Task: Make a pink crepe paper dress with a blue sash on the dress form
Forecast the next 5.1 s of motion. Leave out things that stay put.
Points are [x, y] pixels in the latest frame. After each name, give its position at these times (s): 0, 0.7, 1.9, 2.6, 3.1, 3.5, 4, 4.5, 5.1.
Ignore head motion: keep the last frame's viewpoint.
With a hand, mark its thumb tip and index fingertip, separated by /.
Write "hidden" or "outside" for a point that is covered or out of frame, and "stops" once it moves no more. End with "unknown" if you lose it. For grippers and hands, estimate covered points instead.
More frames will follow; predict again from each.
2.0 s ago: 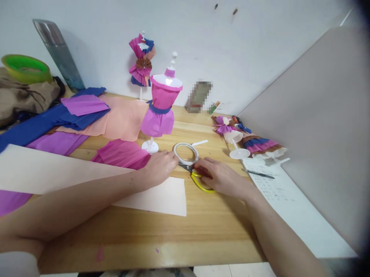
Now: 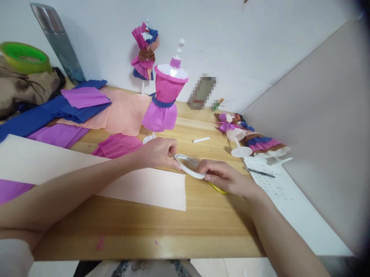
long pale pink crepe paper strip: [87, 164] [87, 164] hidden [108, 179] [110, 178] [113, 178] [119, 177] [122, 173] [113, 182]
white tape roll: [190, 166] [202, 158] [189, 150] [186, 150] stops
left hand: [182, 170]/[174, 158] [184, 152]/[189, 153] unknown
right hand: [203, 175]/[201, 179] [236, 165]/[216, 160] [200, 159]/[193, 156] [176, 182]/[170, 175] [174, 185]/[169, 181] [177, 180]/[173, 181] [184, 178]/[180, 181] [191, 172]/[187, 176] [197, 208]/[189, 194]

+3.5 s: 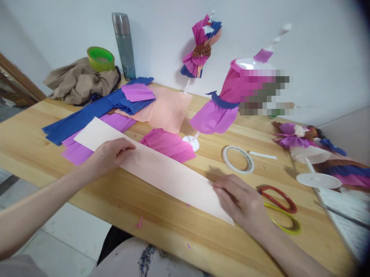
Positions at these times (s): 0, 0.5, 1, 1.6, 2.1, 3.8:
long pale pink crepe paper strip: [151, 167] [158, 168] [162, 165] [156, 172] [151, 184] [168, 158]
left hand: [131, 151]/[134, 152] [129, 146]/[134, 138] [123, 134]/[126, 137] [90, 176]/[106, 179] [87, 177]/[106, 172] [124, 132]/[133, 134]
right hand: [217, 189]/[213, 188] [230, 189]/[224, 191] [238, 185]/[231, 187] [246, 229]/[235, 209] [218, 244]/[204, 216] [260, 161]/[253, 153]

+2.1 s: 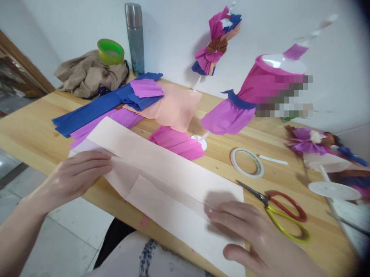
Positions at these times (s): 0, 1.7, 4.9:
long pale pink crepe paper strip: [156, 181] [179, 155] [155, 152]
left hand: [95, 170]/[114, 166] [132, 128]/[140, 130] [167, 153]/[179, 157]
right hand: [226, 247]/[210, 217] [276, 166]/[271, 157] [244, 182]/[231, 178]

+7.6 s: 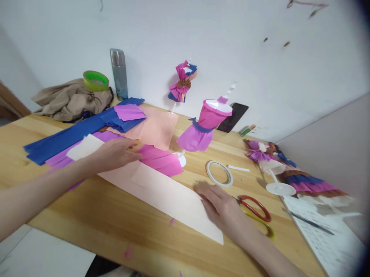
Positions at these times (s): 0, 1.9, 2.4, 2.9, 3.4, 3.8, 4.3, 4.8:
long pale pink crepe paper strip: [145, 183] [138, 173] [162, 170] [151, 165] [151, 167] [146, 169] stops
left hand: [140, 153]/[137, 151] [114, 146]/[110, 148] [127, 266]/[137, 201] unknown
right hand: [204, 197]/[198, 195] [210, 195]/[205, 198] [204, 177]/[201, 177] [178, 154]/[169, 158] [191, 196]/[185, 182] [189, 200]/[183, 184] [191, 193]/[186, 194] [190, 191]/[184, 193]

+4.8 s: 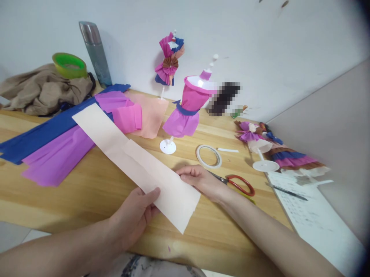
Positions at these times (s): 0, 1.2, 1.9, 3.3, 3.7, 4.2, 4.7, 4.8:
long pale pink crepe paper strip: [133, 160] [129, 153] [128, 150] stops
red and yellow handled scissors: [231, 183] [231, 183] [231, 183] [233, 184] [235, 195] [226, 191] [218, 188] [218, 188]
left hand: [162, 187]/[168, 181] [164, 188]/[170, 173] [166, 188]/[168, 170] [167, 188]/[177, 176] [171, 199]/[181, 182] [171, 200]/[183, 181] [171, 203]/[182, 182] [171, 203]/[182, 183]
right hand: [177, 176]/[173, 179] [182, 175]/[176, 173] [184, 176]/[185, 176] [241, 192]/[230, 177] [242, 206]/[227, 184] [231, 197]/[217, 180] [222, 193]/[209, 177] [222, 193]/[209, 177]

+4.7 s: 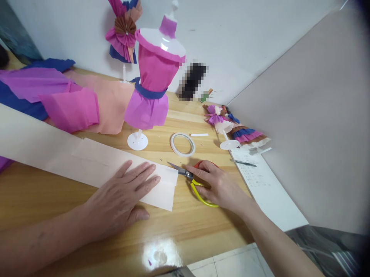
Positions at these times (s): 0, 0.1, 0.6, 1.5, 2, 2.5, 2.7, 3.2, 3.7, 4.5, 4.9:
long pale pink crepe paper strip: [78, 157] [78, 157] [79, 158] [76, 157] [78, 157] [77, 158] [76, 159] [76, 158] [71, 157] [68, 159] [74, 159]
red and yellow handled scissors: [193, 178] [193, 177] [193, 177] [192, 176] [190, 175] [191, 176] [190, 175] [188, 173] [190, 172] [183, 171] [184, 171]
left hand: [147, 208]/[157, 181] [147, 209]/[157, 182] [148, 209]/[157, 182] [158, 226]/[168, 191] [158, 227]/[168, 191] [159, 227]/[168, 190] [159, 227]/[168, 190] [159, 227]/[168, 190] [156, 190]/[158, 183] [154, 208]/[164, 183] [152, 192]/[151, 178]
right hand: [197, 181]/[184, 168] [197, 181]/[185, 168] [197, 179]/[185, 168] [198, 179]/[186, 168] [194, 177]/[184, 167] [195, 176]/[185, 168] [194, 175]/[186, 167] [197, 177]/[184, 166] [198, 176]/[184, 164] [190, 174]/[177, 164] [191, 173]/[178, 163]

